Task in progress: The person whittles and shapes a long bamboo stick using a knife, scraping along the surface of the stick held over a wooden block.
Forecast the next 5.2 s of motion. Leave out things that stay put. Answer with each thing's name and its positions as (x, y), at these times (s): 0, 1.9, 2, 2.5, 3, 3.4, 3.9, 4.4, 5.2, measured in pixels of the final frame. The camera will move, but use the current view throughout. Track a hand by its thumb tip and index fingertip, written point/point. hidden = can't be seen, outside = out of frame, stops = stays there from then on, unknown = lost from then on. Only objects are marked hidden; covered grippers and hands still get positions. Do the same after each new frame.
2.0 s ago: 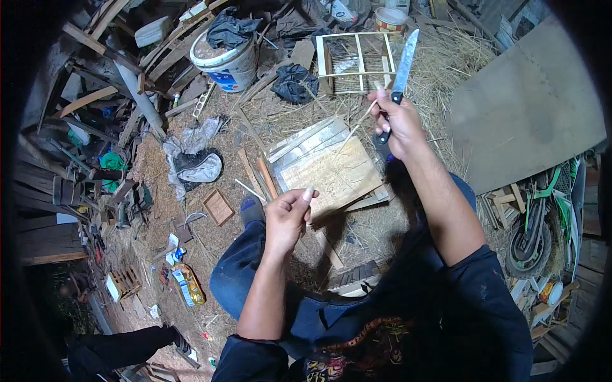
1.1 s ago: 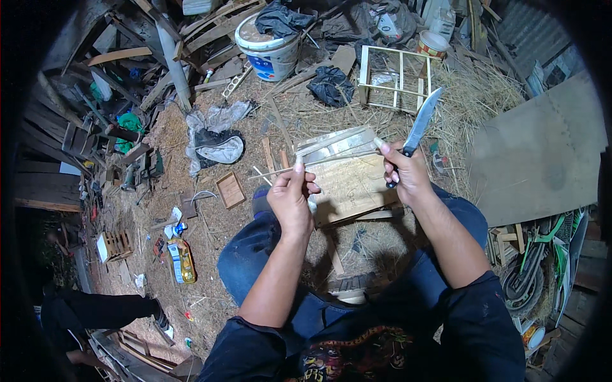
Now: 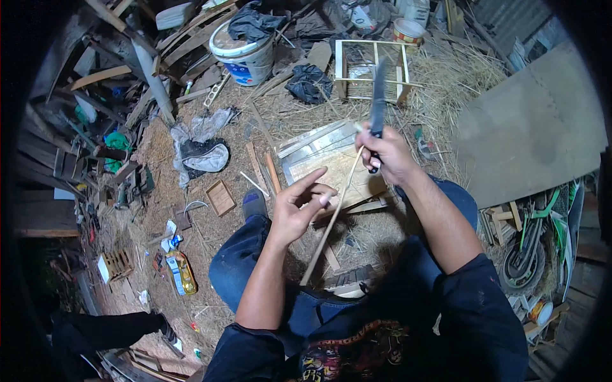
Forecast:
black-handled knife: (378, 117) (334, 161) (323, 186) (325, 182) (336, 178) (369, 151) (332, 180) stops
long thin bamboo stick: (336, 214) (310, 143) (314, 144) (324, 139) (332, 150) (334, 154) (331, 140) (337, 141) (327, 143)
left hand: (328, 193)/(329, 178) (334, 201)/(319, 201) (338, 208)/(330, 202) (341, 201)/(327, 198) (355, 197)/(342, 194) (352, 198)/(338, 195) (343, 196)/(333, 200) (343, 194)/(341, 200) (345, 198)/(328, 190)
right hand: (361, 132)/(359, 139) (348, 172)/(353, 170) (343, 187)/(347, 184) (345, 183)/(348, 178) (356, 176)/(358, 174) (383, 151)/(383, 150) (353, 184)/(355, 180) (357, 178)/(359, 176) (352, 181)/(353, 177)

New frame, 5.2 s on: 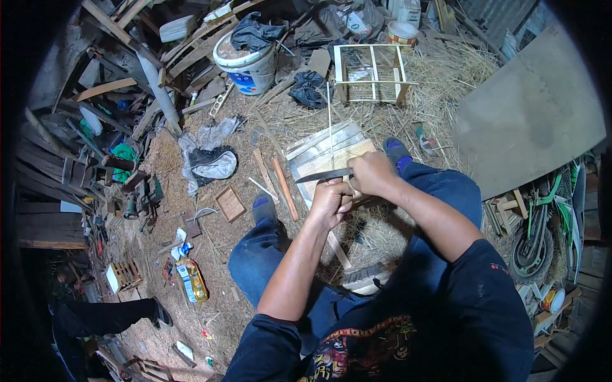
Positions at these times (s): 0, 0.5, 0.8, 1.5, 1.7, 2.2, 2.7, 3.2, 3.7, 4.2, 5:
black-handled knife: (338, 173) (341, 173) (384, 107) (328, 173) (331, 171) (385, 112) (325, 172) (343, 159) (324, 170) (325, 170) (365, 126)
left hand: (351, 190)/(335, 183) (354, 192)/(340, 186) (353, 202)/(338, 195) (343, 185)/(335, 192) (339, 187)/(334, 190) (332, 191)/(329, 193) (344, 189)/(326, 183) (343, 192)/(327, 187) (335, 186)/(328, 189) (339, 185)/(333, 188) (339, 190)/(332, 189)
right hand: (357, 175)/(357, 172) (360, 173)/(361, 171) (395, 128)/(396, 127) (348, 175)/(350, 171) (351, 174)/(353, 171) (389, 130)/(389, 130) (346, 174)/(348, 172) (366, 153)/(366, 152) (345, 172)/(346, 169) (345, 172)/(347, 169) (374, 133)/(375, 134)

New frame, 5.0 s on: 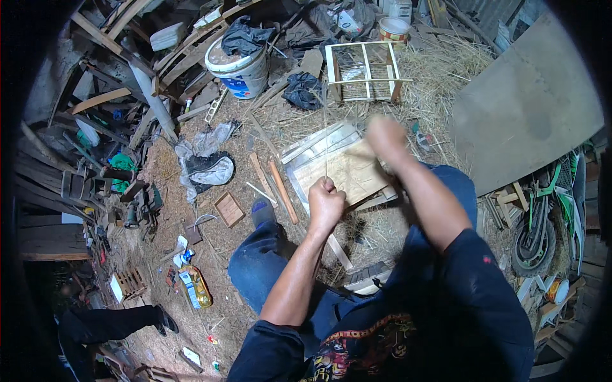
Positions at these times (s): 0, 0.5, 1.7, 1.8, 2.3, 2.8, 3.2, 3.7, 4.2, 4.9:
black-handled knife: (360, 127) (319, 177) (322, 182) (324, 178) (328, 172) (322, 185) (326, 177) (320, 186) (338, 152) (327, 176)
long thin bamboo stick: (326, 140) (316, 138) (322, 141) (321, 142) (324, 141) (316, 140) (320, 145) (314, 144) (323, 149) (323, 143)
left hand: (336, 193)/(328, 192) (342, 193)/(323, 192) (335, 204)/(321, 195) (336, 204)/(321, 194) (332, 201)/(321, 200) (347, 199)/(338, 191) (346, 202)/(330, 196) (339, 200)/(331, 200) (345, 204)/(326, 203) (338, 198)/(330, 199)
right hand: (369, 133)/(370, 135) (340, 176)/(341, 172) (341, 182)/(341, 176) (341, 176)/(341, 172) (347, 171)/(344, 168) (342, 184)/(342, 178) (349, 166)/(351, 163) (344, 183)/(344, 179) (362, 155)/(362, 155) (346, 177)/(347, 176)

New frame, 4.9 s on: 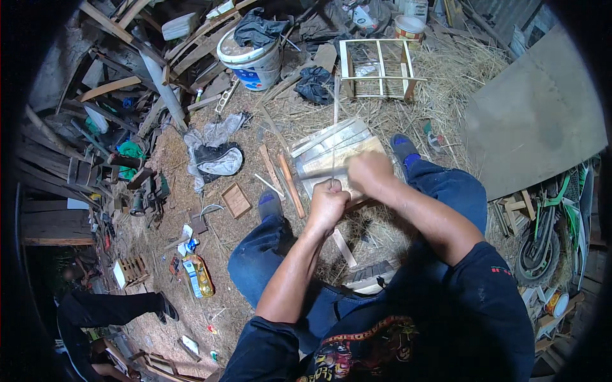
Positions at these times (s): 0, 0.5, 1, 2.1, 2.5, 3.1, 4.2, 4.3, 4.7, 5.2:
black-handled knife: (337, 172) (337, 168) (372, 112) (351, 133) (327, 186) (331, 181) (347, 145) (361, 125) (333, 185) (334, 172)
long thin bamboo stick: (334, 138) (326, 144) (343, 158) (320, 148) (327, 140) (328, 141) (338, 162) (338, 164) (324, 148) (324, 148)
left hand: (347, 195)/(339, 196) (344, 202)/(324, 200) (349, 213)/(333, 212) (340, 208)/(320, 205) (344, 200)/(341, 202) (346, 199)/(333, 198) (348, 220)/(330, 213) (347, 220)/(330, 214) (345, 207)/(330, 206) (340, 202)/(330, 203)
right hand: (355, 174)/(357, 173) (360, 164)/(360, 163) (383, 128)/(382, 130) (371, 143)/(367, 142) (348, 187)/(350, 183) (353, 174)/(352, 174) (366, 151)/(367, 153) (376, 137)/(377, 138) (353, 185)/(351, 182) (357, 165)/(357, 165)

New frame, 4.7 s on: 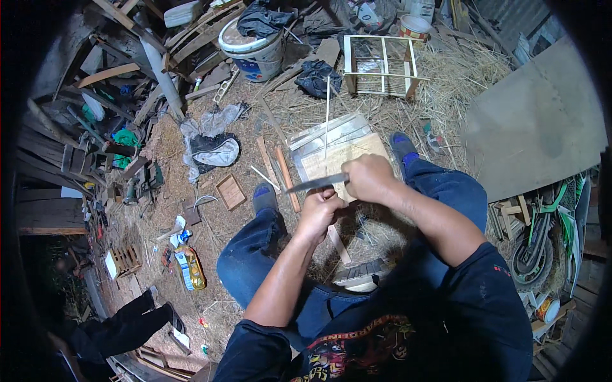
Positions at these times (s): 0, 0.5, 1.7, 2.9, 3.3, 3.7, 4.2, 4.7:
black-handled knife: (333, 180) (334, 166) (361, 120) (378, 108) (341, 144) (337, 141) (340, 146) (363, 132)
long thin bamboo stick: (326, 141) (325, 142) (335, 157) (346, 163) (337, 145) (327, 171) (269, 174) (302, 184)
left hand: (344, 202)/(329, 201) (339, 197)/(329, 198) (339, 210)/(328, 213) (343, 216)/(333, 224) (339, 205)/(329, 206) (327, 178)/(334, 183) (306, 167)/(313, 170) (307, 175)/(306, 173)
right hand: (353, 181)/(352, 177) (358, 160)/(358, 160) (379, 132)/(378, 132) (392, 128)/(389, 125) (330, 168)/(340, 173) (327, 163)/(333, 168) (328, 170)/(334, 177) (350, 146)/(353, 146)

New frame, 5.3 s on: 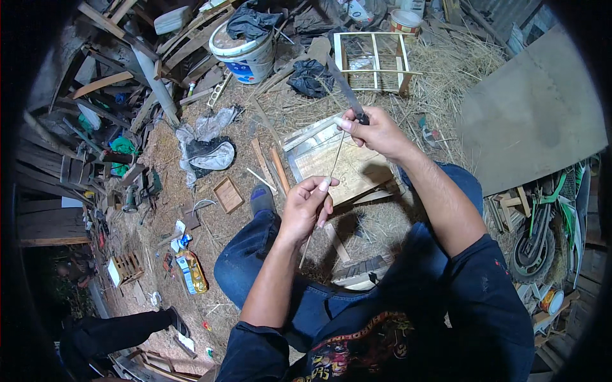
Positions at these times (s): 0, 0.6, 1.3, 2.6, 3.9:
black-handled knife: (353, 101) (352, 100) (323, 169) (329, 179) (329, 178)
right hand: (339, 124)/(342, 127) (338, 124)/(334, 128) (340, 166)/(345, 164) (342, 181)/(351, 175) (346, 177)/(354, 174)

